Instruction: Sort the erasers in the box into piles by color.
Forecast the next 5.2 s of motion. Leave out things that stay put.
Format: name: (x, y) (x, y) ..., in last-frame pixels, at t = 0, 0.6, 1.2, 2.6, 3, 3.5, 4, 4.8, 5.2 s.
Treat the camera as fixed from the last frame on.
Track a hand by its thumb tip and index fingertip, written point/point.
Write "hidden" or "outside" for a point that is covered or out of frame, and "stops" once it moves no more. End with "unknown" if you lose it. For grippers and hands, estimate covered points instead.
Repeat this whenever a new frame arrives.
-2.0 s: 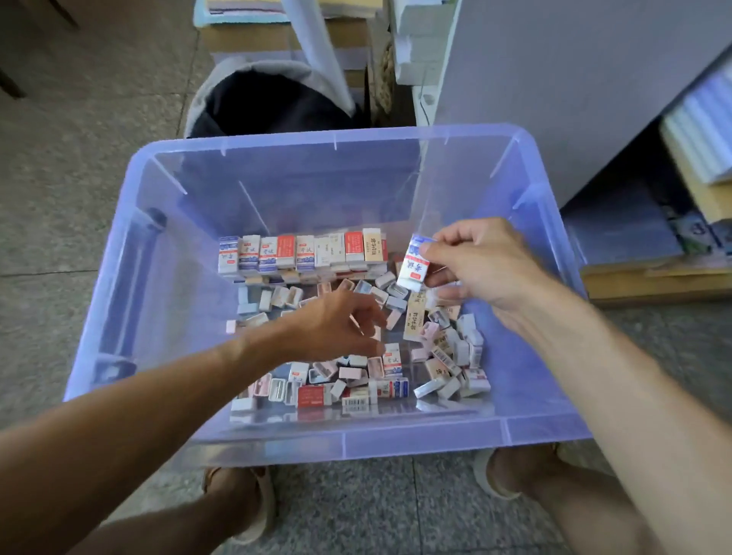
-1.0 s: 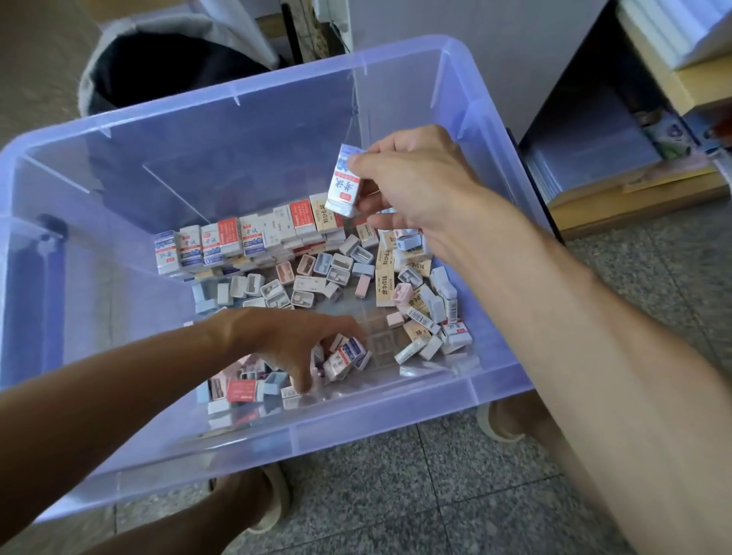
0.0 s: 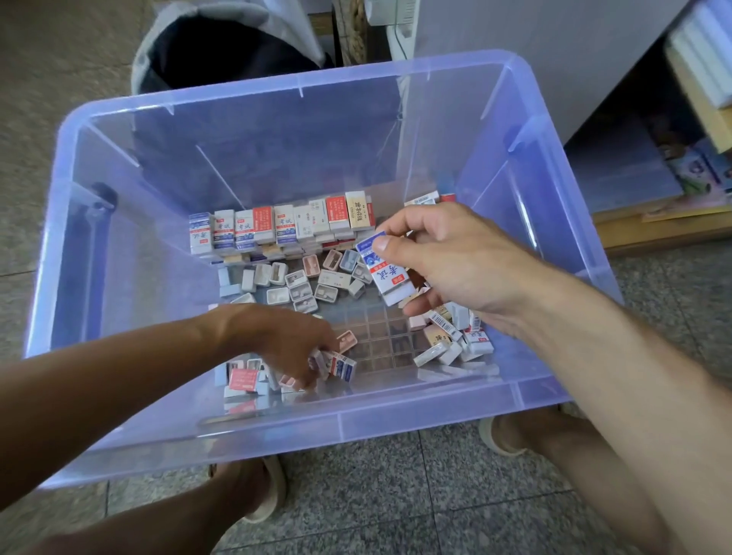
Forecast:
blue and white eraser: (385, 268) (371, 269) (287, 231) (220, 228) stops
red-sleeved eraser: hidden hidden (239, 283) (257, 218) (241, 220) stops
blue and white eraser: hidden hidden hidden (194, 268) (225, 255) (249, 233) (260, 220) stops
blue and white eraser: hidden hidden hidden hidden (197, 266) (218, 253) (216, 250) (445, 177) (546, 96)
white pencil sharpener: hidden hidden hidden (196, 300) (204, 305) (210, 306) (203, 302) hidden hidden
left hand: (312, 385)/(335, 373) (307, 376)/(315, 370) (229, 281)/(232, 267) (196, 263)/(208, 262) (211, 258)/(220, 253) (216, 255)/(230, 264) (224, 260)/(225, 269) (357, 293)/(356, 305) (426, 289)/(421, 249)
right hand: (370, 239)/(368, 253) (357, 237)/(356, 247) (290, 237)/(282, 233) (258, 211)/(254, 217) (243, 205)/(255, 228) (248, 242)/(250, 243) (263, 208)/(268, 215) (438, 178)/(437, 192) (542, 96)/(533, 112)

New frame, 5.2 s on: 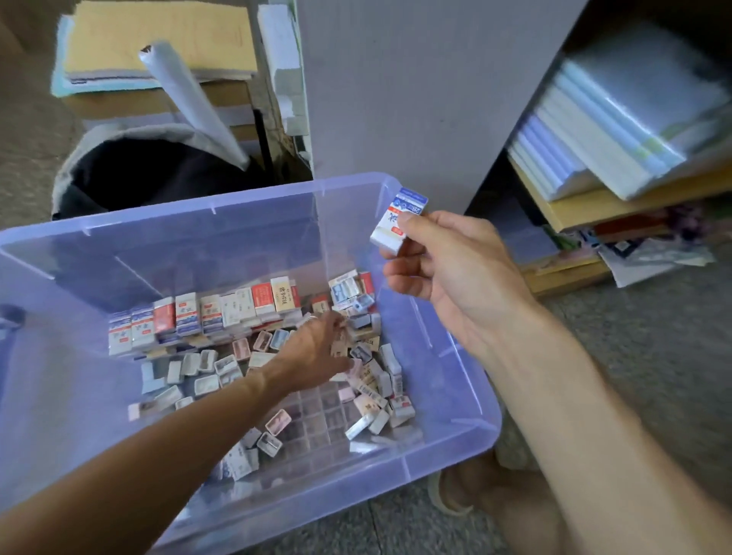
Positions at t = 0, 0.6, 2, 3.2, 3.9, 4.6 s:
blue and white eraser: (398, 221) (410, 217) (383, 223) (328, 248) (221, 312) (181, 307)
tan eraser: hidden hidden hidden hidden (129, 359) (178, 333)
left hand: (352, 361)/(345, 323) (376, 386)/(367, 321) (375, 415)/(378, 365) (332, 403)/(327, 385) (149, 371)/(143, 357) (160, 359)/(163, 347)
right hand: (398, 219)/(389, 234) (410, 217)/(400, 231) (384, 223)/(374, 240) (331, 249)/(321, 259) (233, 312)/(225, 317) (188, 341)/(190, 350)

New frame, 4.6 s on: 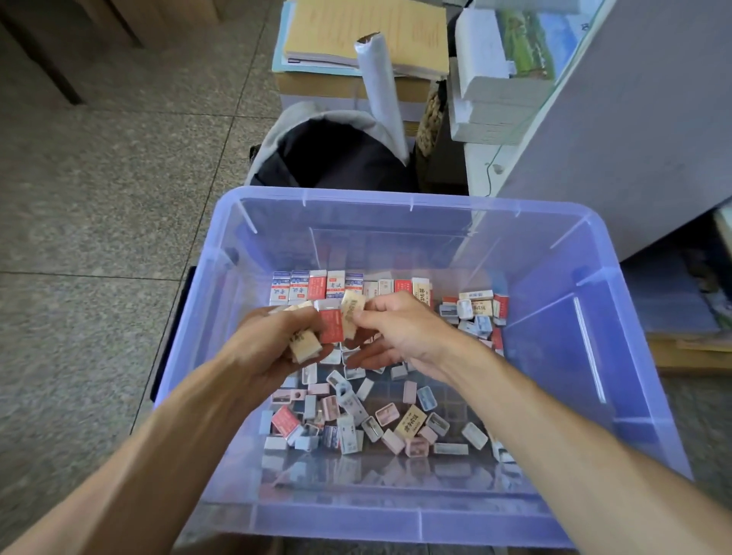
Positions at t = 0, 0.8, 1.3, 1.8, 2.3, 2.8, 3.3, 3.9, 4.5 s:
tan eraser: (352, 312) (371, 289) stops
red-sleeved eraser: (329, 322) (332, 323) (337, 318) (396, 296) (393, 293) stops
tan eraser: hidden hidden hidden (330, 333) (359, 319) (423, 295) (408, 290) stops
tan eraser: hidden hidden hidden hidden (338, 318) (355, 318) (357, 321) (308, 284) (280, 283)
tan eraser: hidden hidden hidden hidden hidden (336, 319) (335, 322) (297, 350) (300, 357)
tan and white eraser: hidden hidden hidden hidden (315, 310) (323, 314) (324, 318) (279, 342) (276, 353)
left hand: (327, 329)/(331, 319) (328, 328)/(323, 317) (334, 327)/(328, 316) (336, 326)/(347, 317) (364, 328)/(361, 314) (355, 335)/(358, 318) (359, 337)/(358, 319) (307, 355)/(308, 343) (308, 359)/(304, 350)
right hand: (349, 319)/(345, 327) (371, 282)/(374, 293) (362, 286)/(362, 308) (399, 296)/(396, 301) (366, 285)/(366, 309) (425, 298)/(424, 297) (406, 276)/(414, 303) (309, 285)/(315, 292) (286, 304)/(298, 329)

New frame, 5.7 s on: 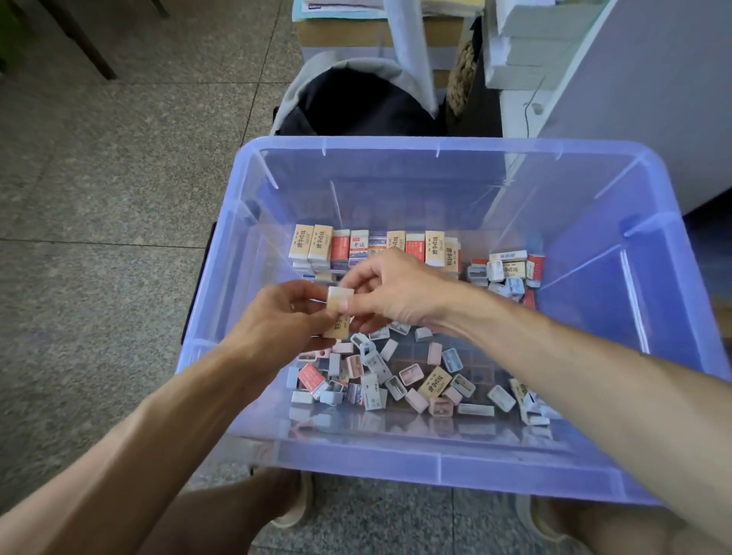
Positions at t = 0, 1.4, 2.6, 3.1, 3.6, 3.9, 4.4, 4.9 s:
tan and white eraser: (339, 311) (475, 267) (478, 266) (475, 267) (472, 268) (467, 270) (380, 249) (338, 249)
red-sleeved eraser: hidden (374, 400) (422, 375) (411, 327) (427, 359) (424, 362) (370, 316) (335, 292)
left hand: (336, 315)/(339, 306) (362, 401)/(379, 361) (414, 387)/(422, 372) (412, 333)/(412, 306) (427, 367)/(441, 332) (420, 374)/(428, 352) (376, 339)/(378, 326) (350, 308)/(339, 302)
right hand: (331, 308)/(338, 309) (470, 263)/(480, 258) (474, 261)/(485, 259) (472, 262)/(482, 259) (470, 261)/(479, 259) (465, 264)/(473, 260) (380, 247)/(386, 246) (336, 232)/(354, 244)

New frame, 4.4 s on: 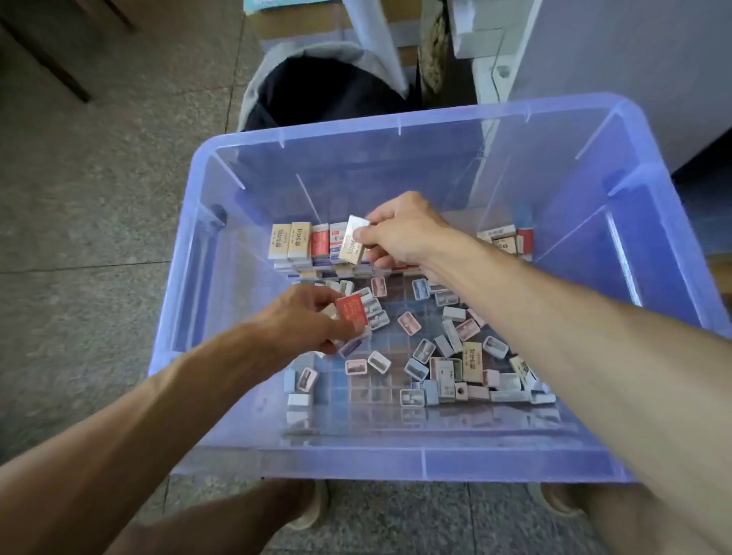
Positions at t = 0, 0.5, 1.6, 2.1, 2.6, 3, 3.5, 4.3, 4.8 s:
tan and white eraser: (355, 239) (316, 244) stops
red-sleeved eraser: (351, 310) (312, 289) (338, 237) stops
white eraser: hidden hidden (315, 293) (334, 296) (360, 235) stops
blue and white eraser: hidden (324, 323) (336, 309) (351, 319) (334, 298) (336, 295) (392, 289) (487, 214) (478, 215)
left hand: (360, 332)/(361, 319) (328, 304)/(318, 299) (324, 310)/(319, 293) (338, 319)/(336, 296) (315, 300)/(323, 286) (323, 304)/(318, 286) (384, 311)/(371, 301) (421, 395)/(454, 371) (435, 374)/(444, 369)
right hand: (356, 237)/(360, 236) (312, 227)/(333, 238) (338, 233)/(348, 240) (346, 300)/(342, 304) (366, 226)/(367, 242) (364, 234)/(367, 246) (389, 297)/(392, 294) (493, 220)/(493, 219) (485, 220)/(484, 221)

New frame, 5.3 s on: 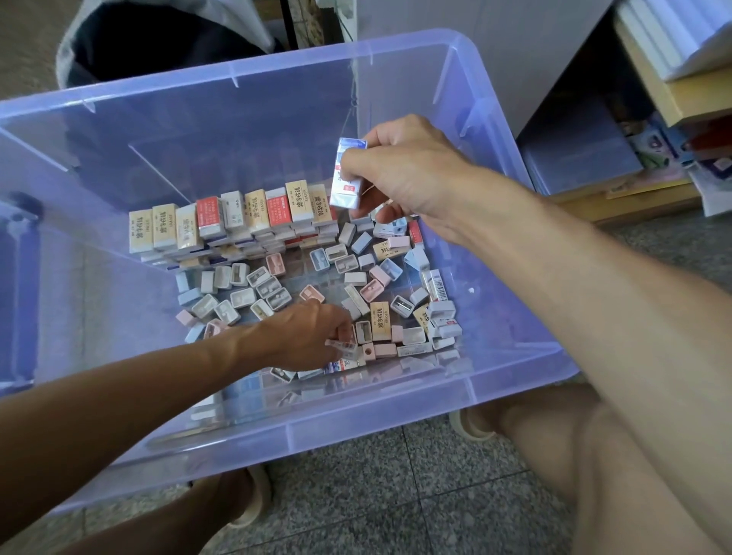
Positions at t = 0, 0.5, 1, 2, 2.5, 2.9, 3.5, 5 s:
blue and white eraser: (348, 173) (352, 170) (309, 172) (228, 211) stops
white eraser: (341, 348) (348, 335) (320, 286) (203, 253) (275, 201) (248, 203) stops
blue and white eraser: hidden hidden (317, 314) (217, 278) (226, 273) (204, 253) (291, 239) (376, 167)
tan eraser: (381, 320) (381, 320) (381, 320) (381, 320) (381, 320) (381, 320) (381, 320) (412, 340)
left hand: (343, 348)/(347, 338) (345, 345)/(347, 333) (321, 292)/(325, 285) (211, 259)/(210, 268) (221, 295)/(221, 268) (221, 271)/(202, 269) (279, 276)/(276, 275) (407, 344)/(399, 343)
right hand: (347, 175)/(346, 175) (353, 170)/(352, 171) (302, 162)/(310, 180) (217, 197)/(231, 221) (284, 201)/(286, 202) (248, 201)/(262, 220) (285, 233)/(287, 228) (374, 157)/(371, 161)

